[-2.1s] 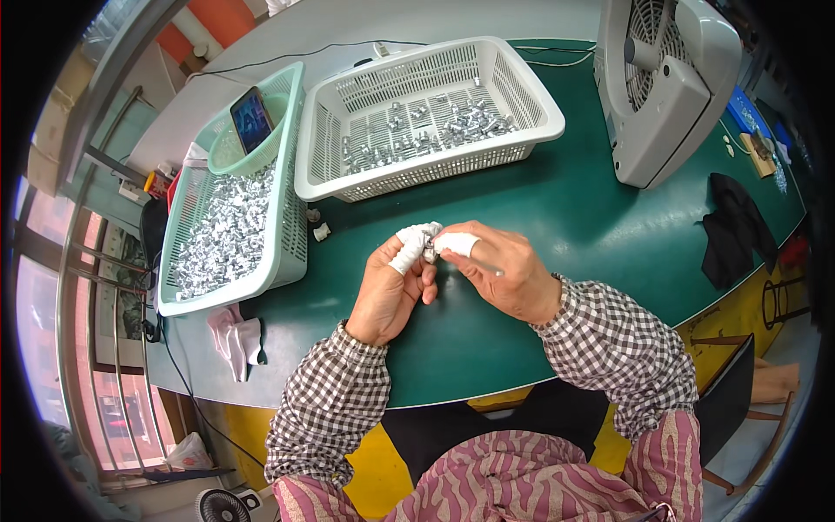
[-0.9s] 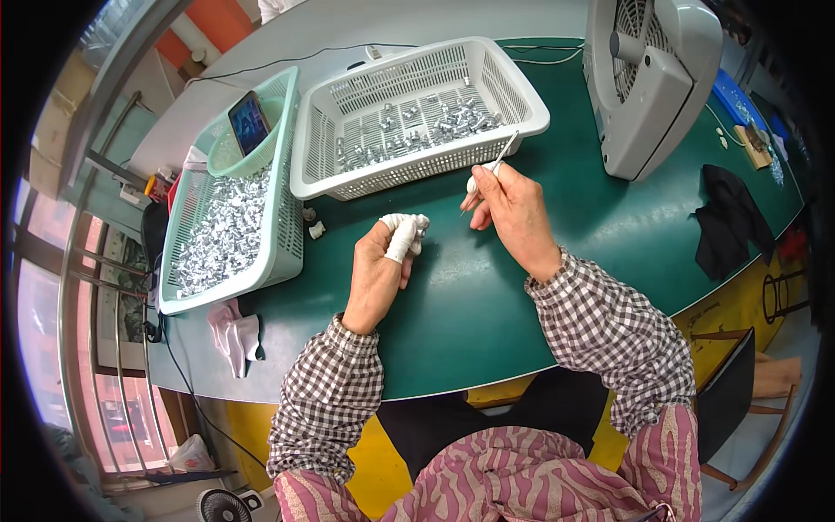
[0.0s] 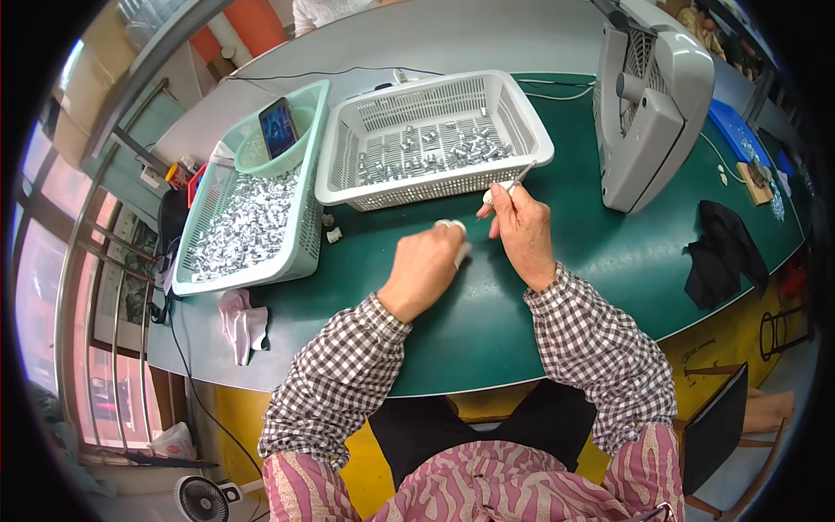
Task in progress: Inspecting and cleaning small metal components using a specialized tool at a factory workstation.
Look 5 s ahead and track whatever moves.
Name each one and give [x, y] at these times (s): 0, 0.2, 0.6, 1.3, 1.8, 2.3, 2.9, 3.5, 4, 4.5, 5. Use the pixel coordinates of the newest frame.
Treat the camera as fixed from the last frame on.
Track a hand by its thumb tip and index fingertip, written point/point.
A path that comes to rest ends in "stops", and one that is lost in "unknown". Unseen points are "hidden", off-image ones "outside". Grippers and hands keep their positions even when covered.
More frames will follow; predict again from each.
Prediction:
thin metal scraping tool: [509, 189] [503, 195] [507, 198] [489, 220] [480, 239] [478, 258] [475, 269] [480, 263] [477, 263] [475, 265] [460, 276]
small silver metal part: hidden hidden hidden hidden [399, 237] [415, 232] [423, 241] [426, 242] [428, 244] [438, 247] [435, 247]
left hand: [460, 254]/[453, 247] [454, 228]/[447, 219] [384, 177]/[377, 162] [287, 236]/[286, 229] [385, 236]/[398, 222] [403, 237]/[425, 227] [408, 239]/[430, 233] [409, 238]/[432, 232] [417, 237]/[447, 246] [425, 240]/[453, 250] [422, 242]/[450, 249]
right hand: [491, 191]/[489, 205] [494, 194]/[490, 209] [495, 199]/[491, 213] [472, 225]/[466, 227] [469, 233]/[460, 227] [466, 254]/[453, 245] [461, 261]/[450, 252] [462, 258]/[452, 251] [452, 271]/[458, 277] [443, 271]/[458, 277] [455, 273]/[465, 275]

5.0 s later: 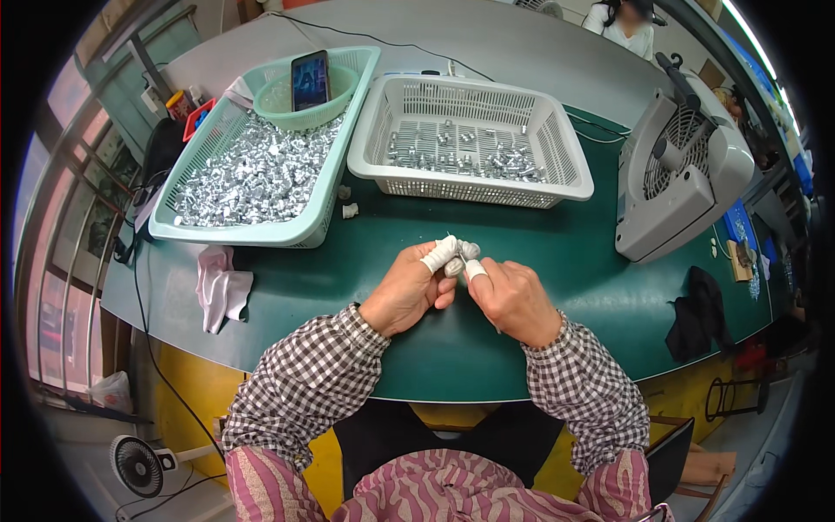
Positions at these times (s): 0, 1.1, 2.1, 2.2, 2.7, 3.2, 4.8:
thin metal scraping tool: [478, 284] [505, 258] [495, 290] [503, 277] [481, 290] [490, 283] [522, 232]
left hand: [451, 241]/[474, 255] [453, 232]/[477, 243] [455, 242]/[482, 253] [456, 243]/[479, 253] [452, 242]/[474, 253] [448, 238]/[471, 248] [451, 233]/[466, 237]
right hand: [473, 280]/[483, 284] [471, 273]/[480, 281] [473, 271]/[480, 282] [475, 267]/[481, 284] [469, 277]/[482, 283] [474, 268]/[481, 285] [528, 224]/[502, 228]

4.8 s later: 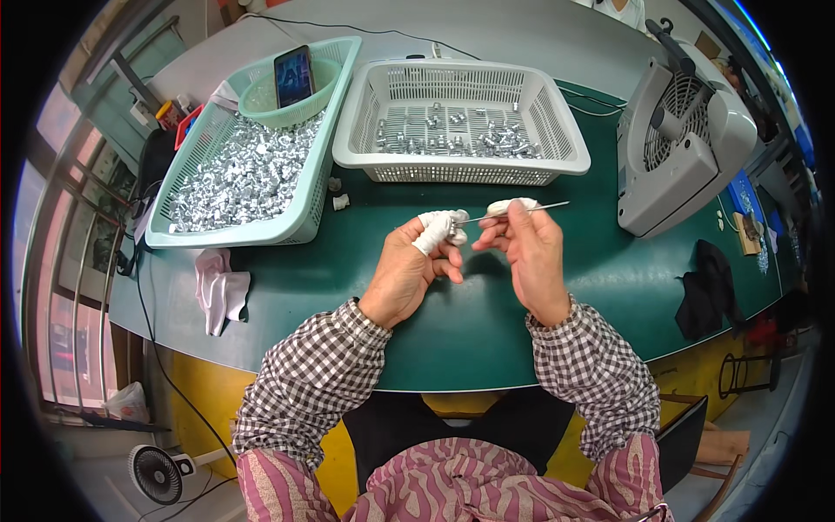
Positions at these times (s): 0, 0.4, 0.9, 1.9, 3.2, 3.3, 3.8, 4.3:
thin metal scraping tool: [515, 211] [509, 238] [486, 257] [510, 220] [472, 210] [462, 215] [485, 186] [481, 186]
small silver metal part: [454, 226] [439, 225] [449, 233] [459, 241] [417, 231] [416, 230] [410, 228] hidden
left hand: [441, 217]/[458, 220] [430, 217]/[451, 217] [440, 225]/[457, 229] [449, 233]/[463, 240] [407, 226]/[421, 223] [402, 227]/[415, 224] [399, 221]/[410, 218] [394, 205]/[399, 198]
right hand: [521, 203]/[495, 208] [500, 237]/[483, 231] [471, 251]/[469, 237] [483, 231]/[479, 236] [464, 210]/[467, 225] [466, 205]/[467, 222] [467, 193]/[463, 218] [476, 191]/[478, 206]

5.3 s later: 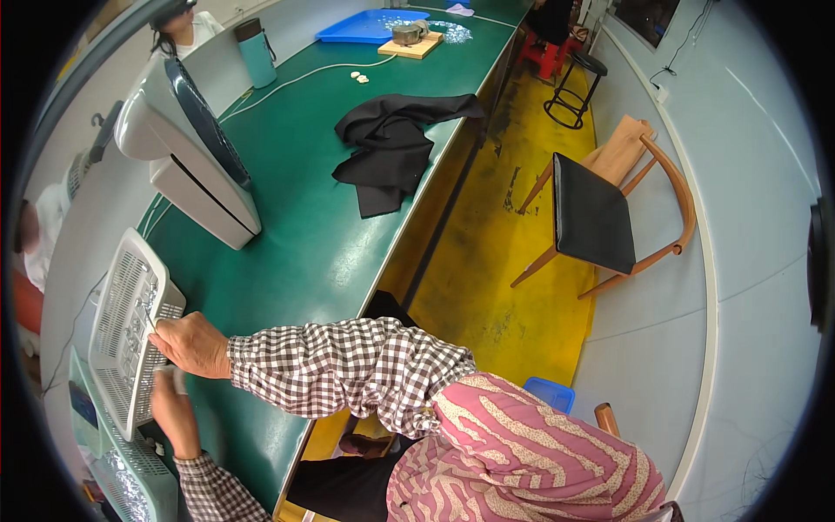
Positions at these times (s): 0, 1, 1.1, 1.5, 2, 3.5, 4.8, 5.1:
thin metal scraping tool: [155, 333] hidden hidden hidden hidden [168, 360] [167, 406] [163, 395]
left hand: [190, 377]/[184, 380] [204, 383]/[196, 385] [199, 378]/[190, 381] [208, 387]/[199, 389] [184, 416]/[178, 411] [184, 431]/[182, 419] stops
right hand: [153, 341]/[170, 343] [164, 321]/[178, 322] [165, 320]/[179, 321] [165, 325]/[177, 325] [168, 349]/[180, 347] [167, 374]/[181, 369] [175, 415]/[184, 402] [167, 410]/[176, 398]

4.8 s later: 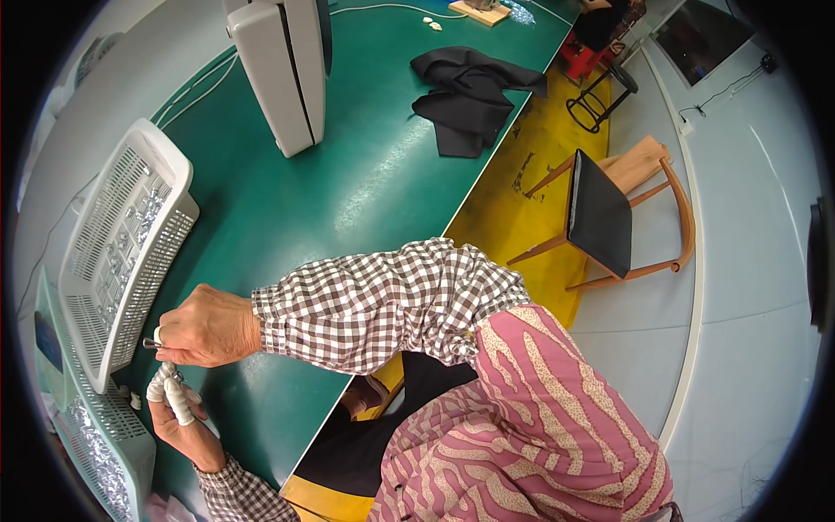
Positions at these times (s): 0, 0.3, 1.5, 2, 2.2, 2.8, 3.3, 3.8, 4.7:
thin metal scraping tool: [157, 347] [154, 332] [205, 356] [202, 344] [196, 335] [179, 294] [182, 267] [182, 270] [189, 265]
small silver metal part: [172, 373] [173, 374] [175, 359] [182, 362] [185, 360] [165, 356] hidden hidden hidden
left hand: [168, 383]/[168, 369] [167, 381]/[169, 367] [167, 368]/[171, 343] [172, 366]/[184, 357] [174, 365]/[186, 359] [158, 361]/[167, 355] [140, 379]/[139, 376] [174, 391]/[164, 393] [105, 337]/[96, 331]
right hand: [166, 359]/[180, 343] [158, 353]/[172, 336] [186, 369]/[179, 360] [189, 365]/[182, 356] [190, 367]/[185, 358] [167, 298]/[180, 317] [170, 277]/[181, 287] [170, 284]/[180, 291] [179, 280]/[188, 286]

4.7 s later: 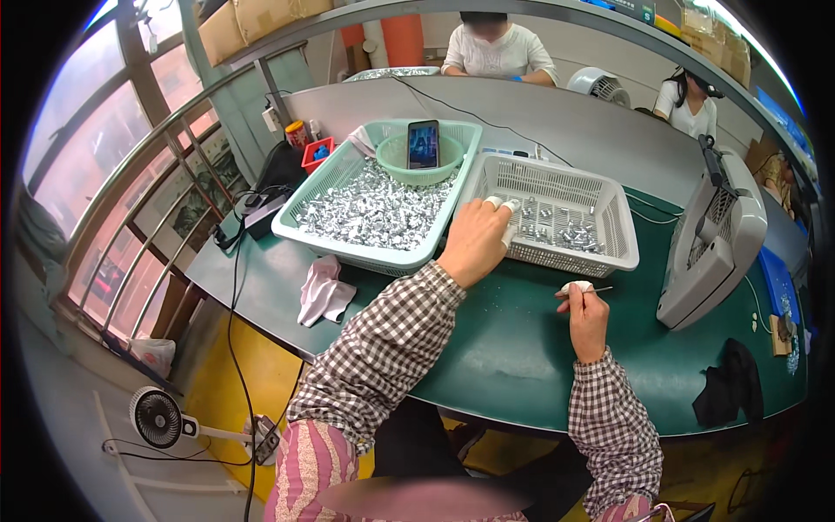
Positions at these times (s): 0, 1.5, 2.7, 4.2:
thin metal scraping tool: [583, 291] [555, 332] [526, 307] [510, 302]
small silver metal part: hidden [514, 293] [483, 290] [487, 280]
left hand: [504, 228]/[503, 217] [510, 291]/[523, 285] [485, 282]/[493, 276] [478, 273]/[505, 275]
right hand: [573, 288]/[565, 294] [542, 321]/[543, 314] [520, 307]/[523, 308] [504, 314]/[501, 325]

